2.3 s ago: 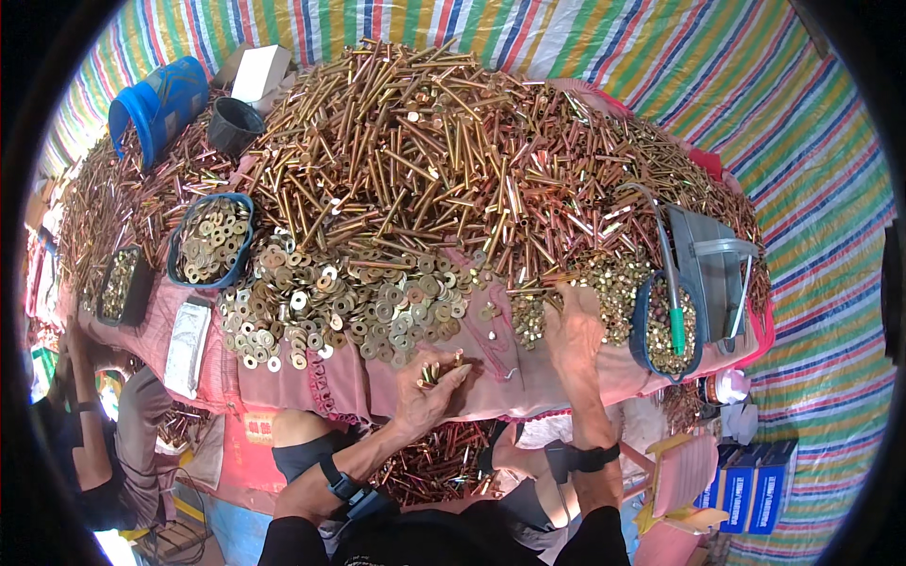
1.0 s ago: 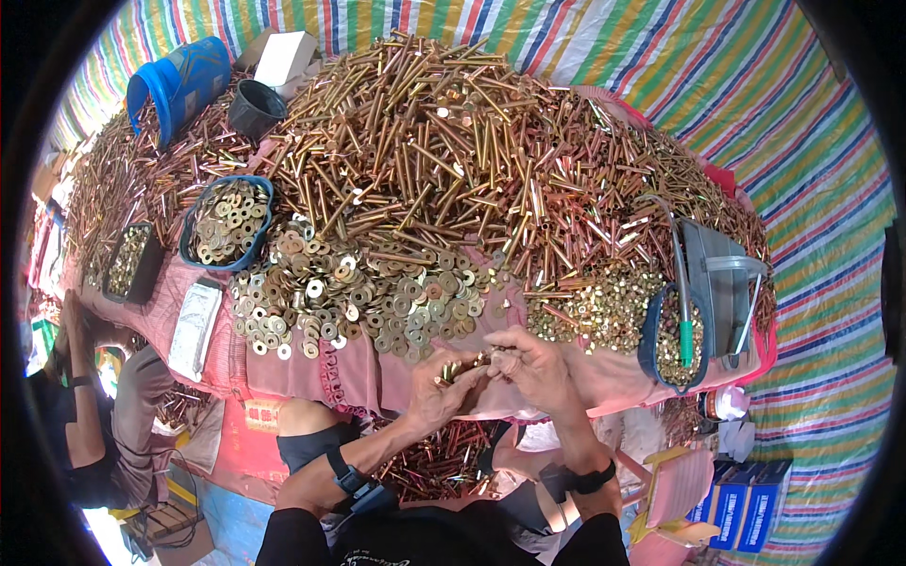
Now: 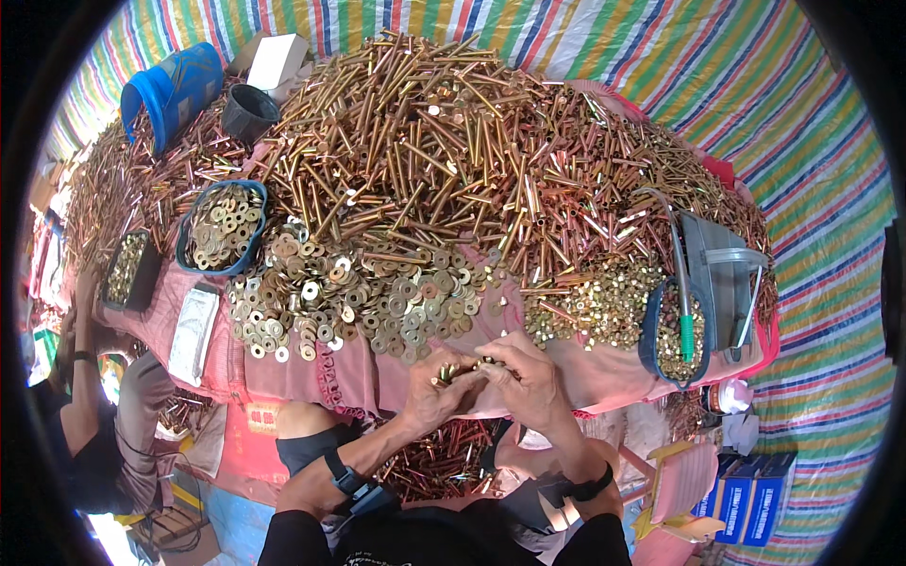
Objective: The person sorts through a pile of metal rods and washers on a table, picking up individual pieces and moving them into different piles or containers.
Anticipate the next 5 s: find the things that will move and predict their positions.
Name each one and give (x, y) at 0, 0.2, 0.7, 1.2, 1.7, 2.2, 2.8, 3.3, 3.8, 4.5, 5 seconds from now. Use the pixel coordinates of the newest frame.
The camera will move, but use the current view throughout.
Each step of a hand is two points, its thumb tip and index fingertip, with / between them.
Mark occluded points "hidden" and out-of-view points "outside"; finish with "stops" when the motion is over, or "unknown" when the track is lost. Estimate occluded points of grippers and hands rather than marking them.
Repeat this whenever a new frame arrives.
bunch of brass-colored bolts: (450, 372) (449, 372) (449, 373) (449, 373) (447, 374) (448, 373) (449, 376) (449, 376) (423, 367) (411, 361) (398, 358)
left hand: (477, 374)/(474, 364) (476, 376)/(474, 365) (477, 375)/(473, 366) (475, 378)/(473, 369) (476, 376)/(473, 367) (475, 379)/(473, 369) (478, 383)/(472, 375) (472, 383)/(474, 372) (439, 372)/(436, 366) (432, 363)/(429, 360) (421, 362)/(419, 350)
right hand: (481, 367)/(485, 352) (478, 367)/(488, 355) (478, 367)/(485, 352) (475, 375)/(481, 360) (475, 371)/(485, 362) (482, 376)/(481, 358) (483, 383)/(477, 365) (468, 384)/(494, 374) (466, 382)/(470, 370) (456, 372)/(466, 361) (453, 368)/(469, 358)

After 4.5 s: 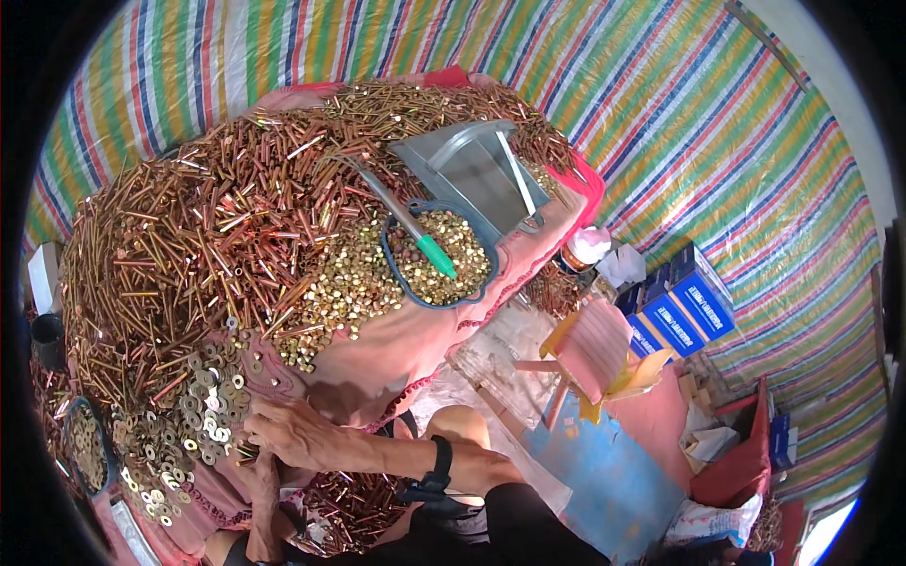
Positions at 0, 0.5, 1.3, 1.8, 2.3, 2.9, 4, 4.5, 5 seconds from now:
bunch of brass-colored bolts: (248, 450) (244, 453) (243, 450) (244, 453) (254, 449) (250, 447) (266, 441) (260, 451) (254, 444)
left hand: (263, 440)/(259, 439) (261, 443)/(253, 435) (261, 448)/(250, 439) (261, 448)/(253, 439) (269, 446)/(264, 440) (260, 435)/(261, 423) (278, 431)/(273, 415) (269, 439)/(251, 408) (264, 433)/(252, 411)
right hand: (261, 442)/(258, 429) (256, 440)/(259, 424) (254, 446)/(251, 425) (255, 455)/(257, 428) (263, 451)/(256, 441) (278, 401)/(284, 393) (256, 411)/(267, 411) (328, 335)/(321, 323) (273, 354)/(275, 347)

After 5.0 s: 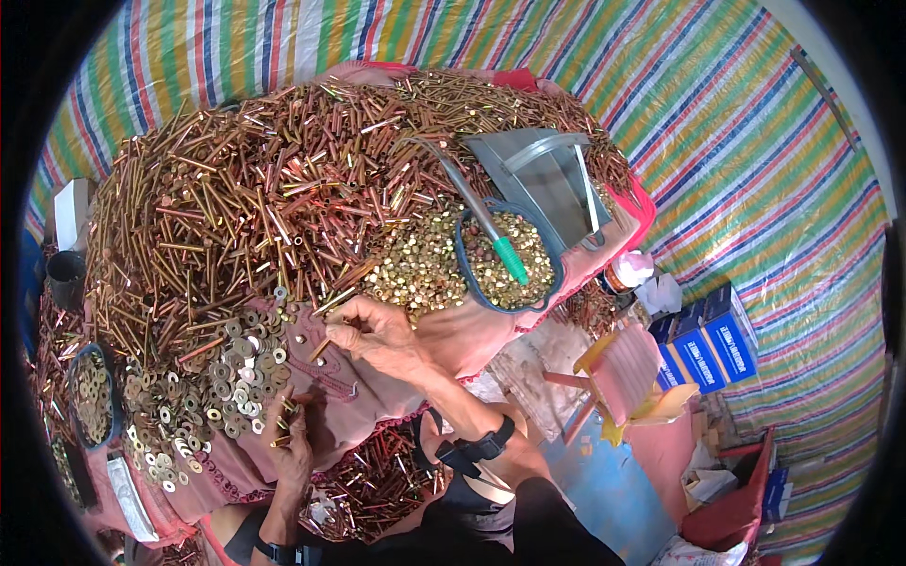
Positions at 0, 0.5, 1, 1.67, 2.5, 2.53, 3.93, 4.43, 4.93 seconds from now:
copper-colored metal sleeve: (321, 347) (294, 370) (289, 374) hidden hidden hidden hidden hidden hidden
right hand: (328, 333)/(330, 326) (270, 381)/(277, 367) (272, 387)/(275, 365) (289, 375)/(288, 355) (299, 416)/(286, 403) (303, 417)/(290, 406) (314, 382)/(296, 373) (303, 388)/(296, 366) (299, 410)/(292, 393)

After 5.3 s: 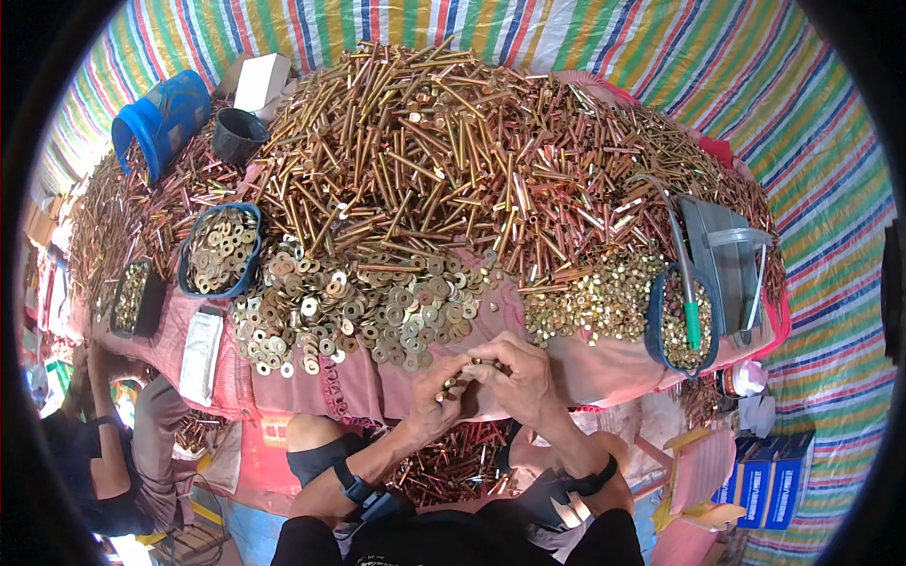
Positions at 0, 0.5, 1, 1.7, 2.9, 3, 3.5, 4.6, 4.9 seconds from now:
bunch of brass-colored bolts: (449, 385) (449, 385) (429, 377) (448, 374) (461, 379) (462, 379) (463, 380) (455, 378) (455, 378)
copper-colored metal sleeve: hidden hidden hidden (542, 289) (544, 287) (544, 287) (494, 334) hidden hidden
left hand: (459, 377)/(470, 355) (462, 378)/(472, 360) (452, 364)/(450, 342) (466, 362)/(465, 330) (464, 376)/(474, 352) (464, 375)/(474, 353) (465, 378)/(474, 349) (464, 373)/(466, 346) (465, 372)/(468, 345)
right hand: (466, 372)/(477, 356) (465, 378)/(481, 362) (480, 353)/(494, 363) (481, 319)/(475, 318) (540, 295)/(544, 286) (537, 296)/(543, 288) (484, 349)/(500, 307) (487, 309)/(494, 302) (492, 328)/(482, 318)

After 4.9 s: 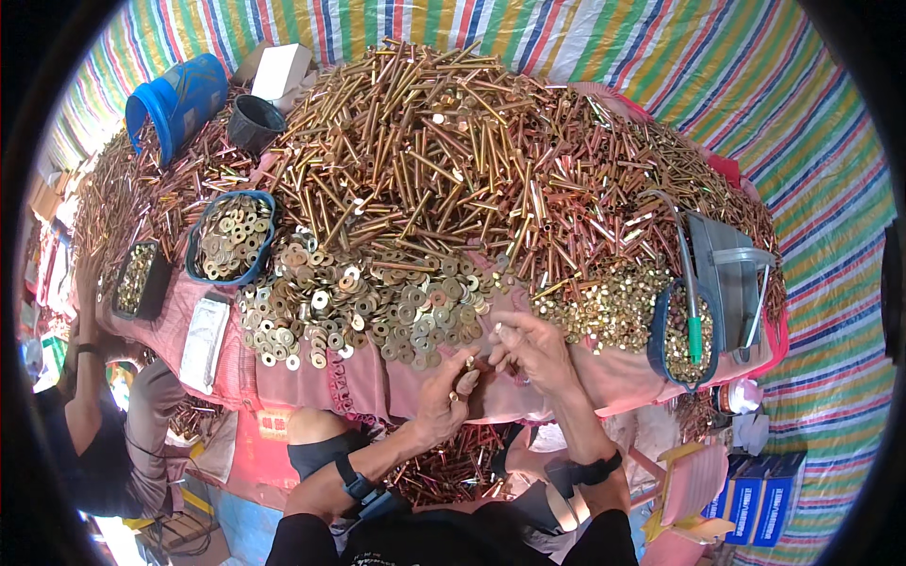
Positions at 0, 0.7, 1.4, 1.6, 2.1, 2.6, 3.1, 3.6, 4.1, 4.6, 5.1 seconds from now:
bunch of brass-colored bolts: (463, 379) (462, 387) (463, 392) (461, 391) (441, 388) (437, 382) (447, 383) (445, 379) (424, 378) (424, 371) (424, 363)
small brass nut: (497, 328) (480, 366) (481, 373) (478, 373) hidden hidden hidden hidden hidden hidden hidden
flat metal washer: hidden hidden hidden hidden hidden (474, 336) (449, 382) (445, 379) hidden hidden hidden
copper-colored metal sleeve: hidden hidden hidden hidden hidden hidden hidden hidden (556, 308) (541, 325) (522, 344)
left hand: (472, 373)/(477, 347) (459, 389)/(478, 357) (463, 390)/(482, 365) (463, 388)/(481, 367) (465, 369)/(472, 352) (458, 359)/(464, 344) (470, 370)/(474, 349) (461, 376)/(445, 327) (448, 365)/(441, 336) (436, 350)/(438, 335) (432, 328)/(446, 329)
right hand: (502, 332)/(492, 321) (475, 374)/(476, 354) (469, 384)/(477, 361) (470, 386)/(480, 368) (492, 366)/(496, 367) (484, 337)/(484, 324) (462, 378)/(461, 384) (558, 306)/(570, 293) (542, 307)/(550, 298) (493, 374)/(499, 344) (511, 363)/(538, 322)

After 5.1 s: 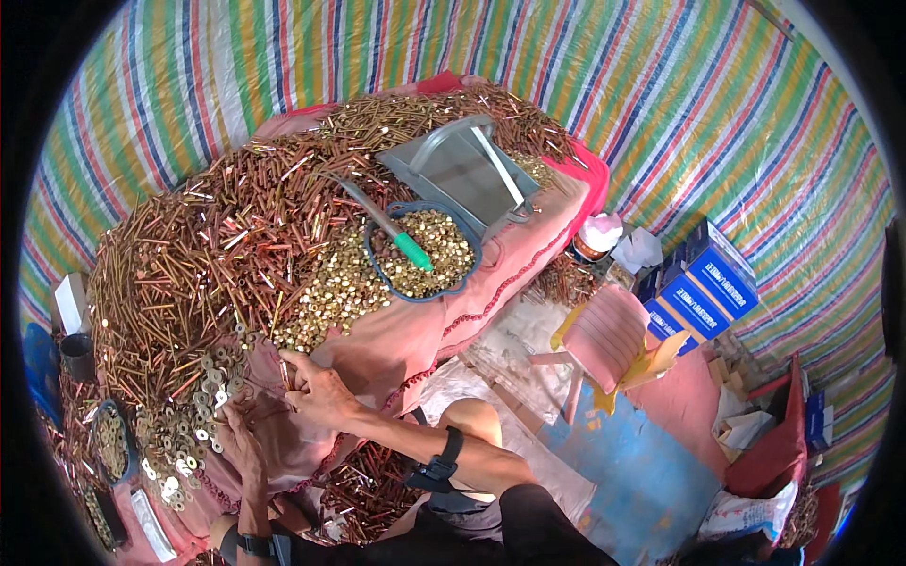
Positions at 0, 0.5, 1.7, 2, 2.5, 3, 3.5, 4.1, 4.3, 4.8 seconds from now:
bunch of brass-colored bolts: (244, 439) (241, 434) (260, 417) stops
copper-colored metal sleeve: (286, 375) (265, 376) (238, 380) hidden hidden hidden hidden hidden hidden hidden
left hand: (228, 411)/(245, 404) (248, 424)/(256, 417) (264, 409)/(270, 400) (265, 417)/(254, 399) (270, 424)/(259, 404) stops
right hand: (291, 394)/(283, 352) (270, 391)/(258, 350) (239, 392)/(232, 352) (246, 420)/(225, 403) (296, 363)/(299, 355) (273, 396)/(271, 390) (259, 405)/(251, 395) (261, 404)/(245, 394) stops

